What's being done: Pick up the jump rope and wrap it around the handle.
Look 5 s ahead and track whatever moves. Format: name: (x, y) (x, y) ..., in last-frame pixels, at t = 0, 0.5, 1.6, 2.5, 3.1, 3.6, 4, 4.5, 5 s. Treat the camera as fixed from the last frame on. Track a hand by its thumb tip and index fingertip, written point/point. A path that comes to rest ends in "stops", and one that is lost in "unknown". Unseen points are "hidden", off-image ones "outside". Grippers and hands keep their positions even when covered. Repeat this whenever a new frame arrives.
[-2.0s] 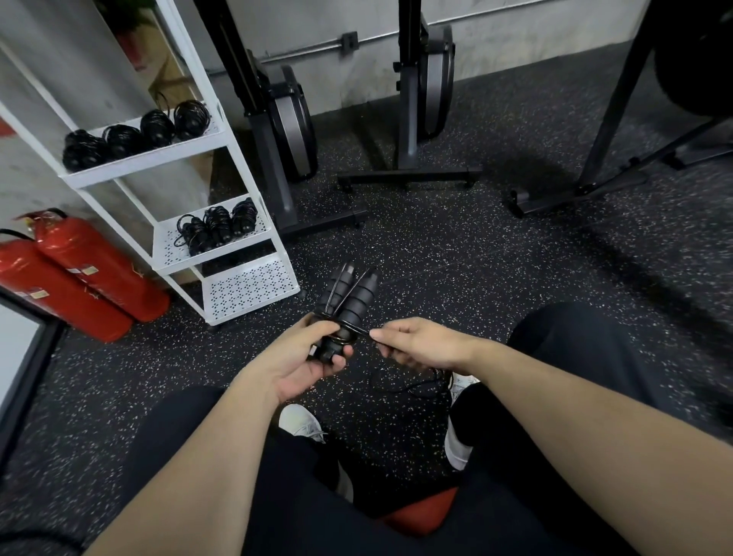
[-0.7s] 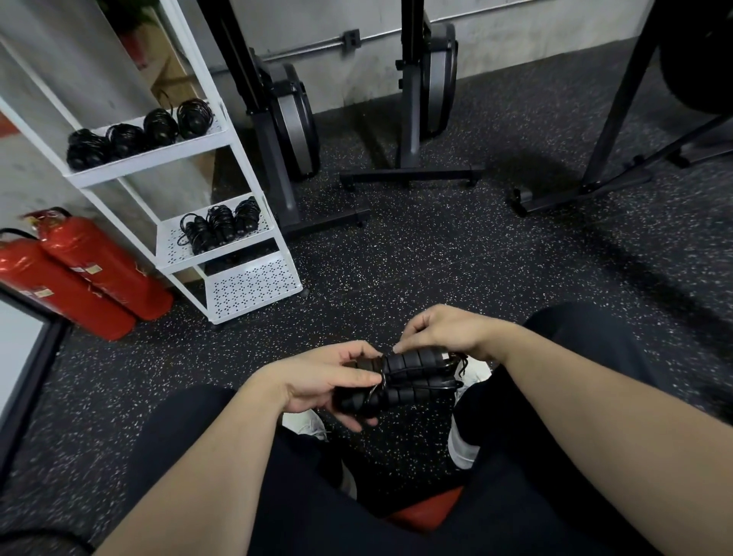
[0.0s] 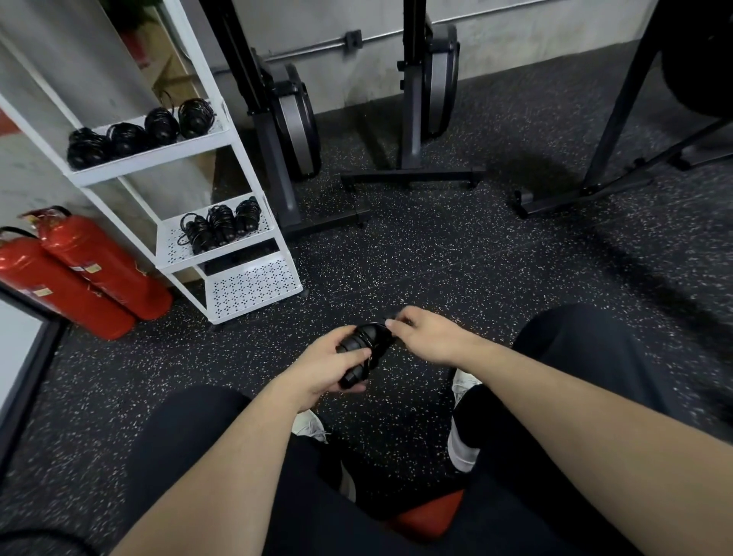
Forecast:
black jump rope with foam handles: (362, 352) (359, 313) (371, 340) (336, 317) (381, 381) (376, 362) (361, 329) (352, 337) (344, 335)
left hand: (368, 353)/(367, 333) (351, 319)/(358, 317) (389, 351)/(388, 322) (322, 293)/(362, 309) (393, 398)/(389, 375) (391, 381)/(387, 346) (371, 336)/(360, 317) (363, 326)/(361, 312) (349, 304)/(357, 313)
right hand: (388, 320)/(393, 332) (377, 313)/(376, 321) (357, 339)/(382, 342) (390, 318)/(393, 335) (393, 349)/(409, 346) (378, 338)/(384, 357) (374, 326)/(384, 335) (371, 325)/(380, 349) (380, 315)/(388, 344)

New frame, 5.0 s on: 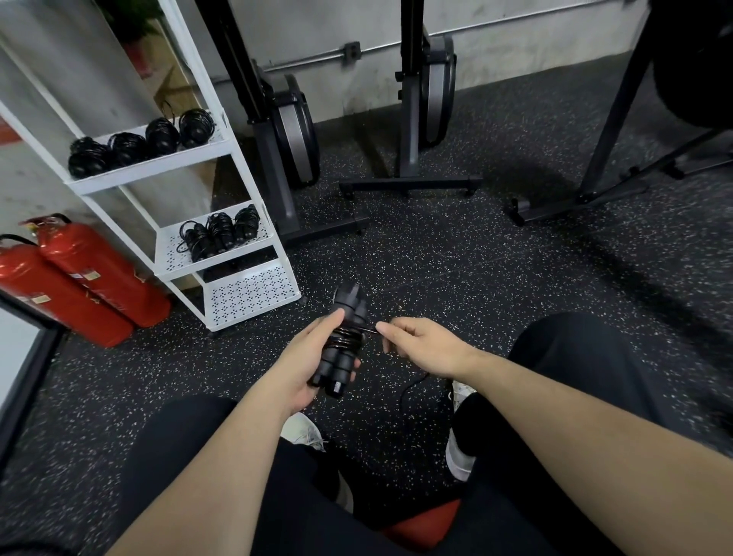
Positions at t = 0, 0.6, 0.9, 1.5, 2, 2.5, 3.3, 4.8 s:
black jump rope with foam handles: (341, 343) (326, 336) (346, 365) (371, 380) (354, 350) (341, 360) (343, 361) (364, 367)
left hand: (346, 312)/(354, 320) (321, 300)/(363, 315) (357, 351)/(381, 348) (390, 404)/(384, 348) (370, 349)/(353, 345) (359, 341)/(352, 338) (364, 329)/(374, 341) (391, 381)/(386, 347)
right hand: (376, 323)/(385, 352) (384, 320)/(379, 333) (388, 340)/(418, 342) (382, 348)/(389, 361) (372, 330)/(381, 332) (378, 326)/(380, 343) (381, 335)/(389, 350) (366, 345)/(373, 343)

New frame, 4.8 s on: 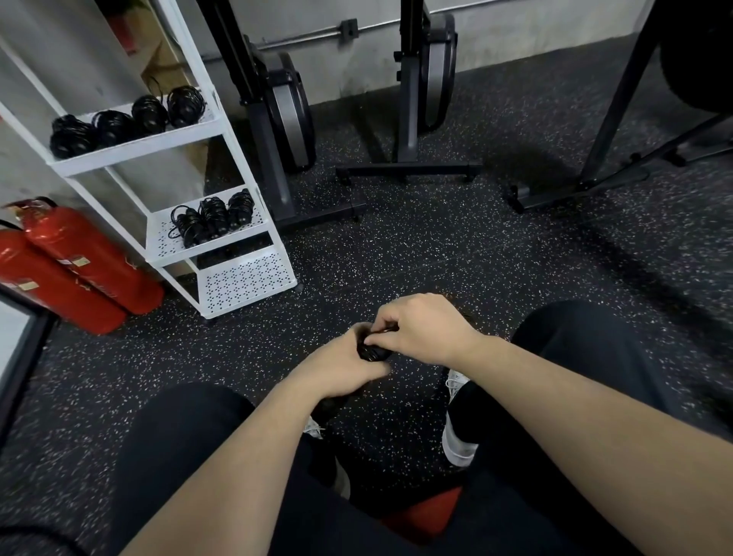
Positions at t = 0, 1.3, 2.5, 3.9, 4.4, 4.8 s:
black jump rope with foam handles: (362, 355) (347, 346) (367, 315) (353, 317) (358, 331) (354, 341)
left hand: (390, 370)/(385, 335) (348, 289)/(373, 325) (396, 323)/(370, 276) (373, 315)/(360, 281) (378, 343)/(380, 286) (379, 351)/(372, 275)
right hand: (365, 334)/(371, 331) (371, 324)/(397, 340) (418, 282)/(395, 298) (400, 303)/(392, 294) (401, 310)/(385, 299) (399, 306)/(385, 280)

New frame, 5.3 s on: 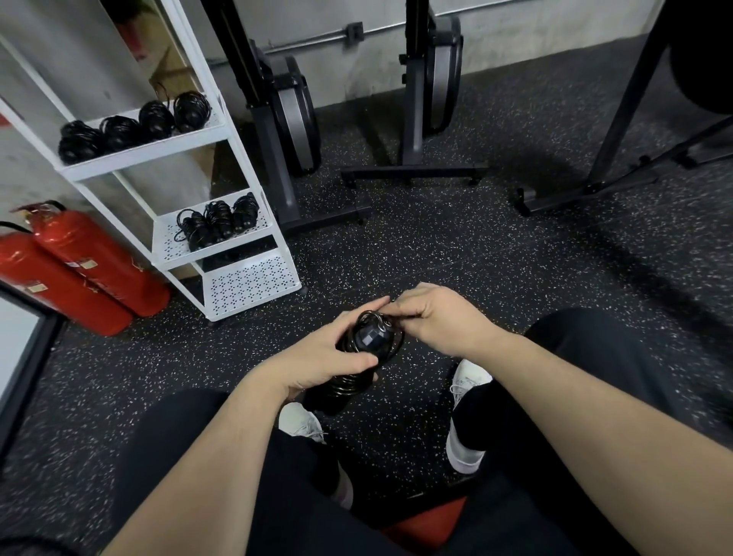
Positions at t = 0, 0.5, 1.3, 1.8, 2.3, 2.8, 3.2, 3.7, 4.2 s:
black jump rope with foam handles: (355, 358) (351, 384) (371, 400) (364, 396) (360, 400) (361, 401) (361, 389) (350, 371) (349, 341)
left hand: (378, 365)/(392, 297) (376, 390)/(391, 310) (387, 435)/(417, 332) (386, 418)/(418, 321) (386, 422)/(419, 316) (388, 432)/(427, 324) (396, 407)/(415, 306) (384, 369)/(391, 327) (387, 332)/(382, 304)
right hand: (396, 324)/(372, 314) (386, 343)/(365, 337) (406, 371)/(394, 360) (410, 366)/(396, 371) (404, 368)/(390, 367) (397, 369)/(389, 375) (397, 356)/(379, 359) (368, 358)/(358, 337) (372, 309)/(370, 311)

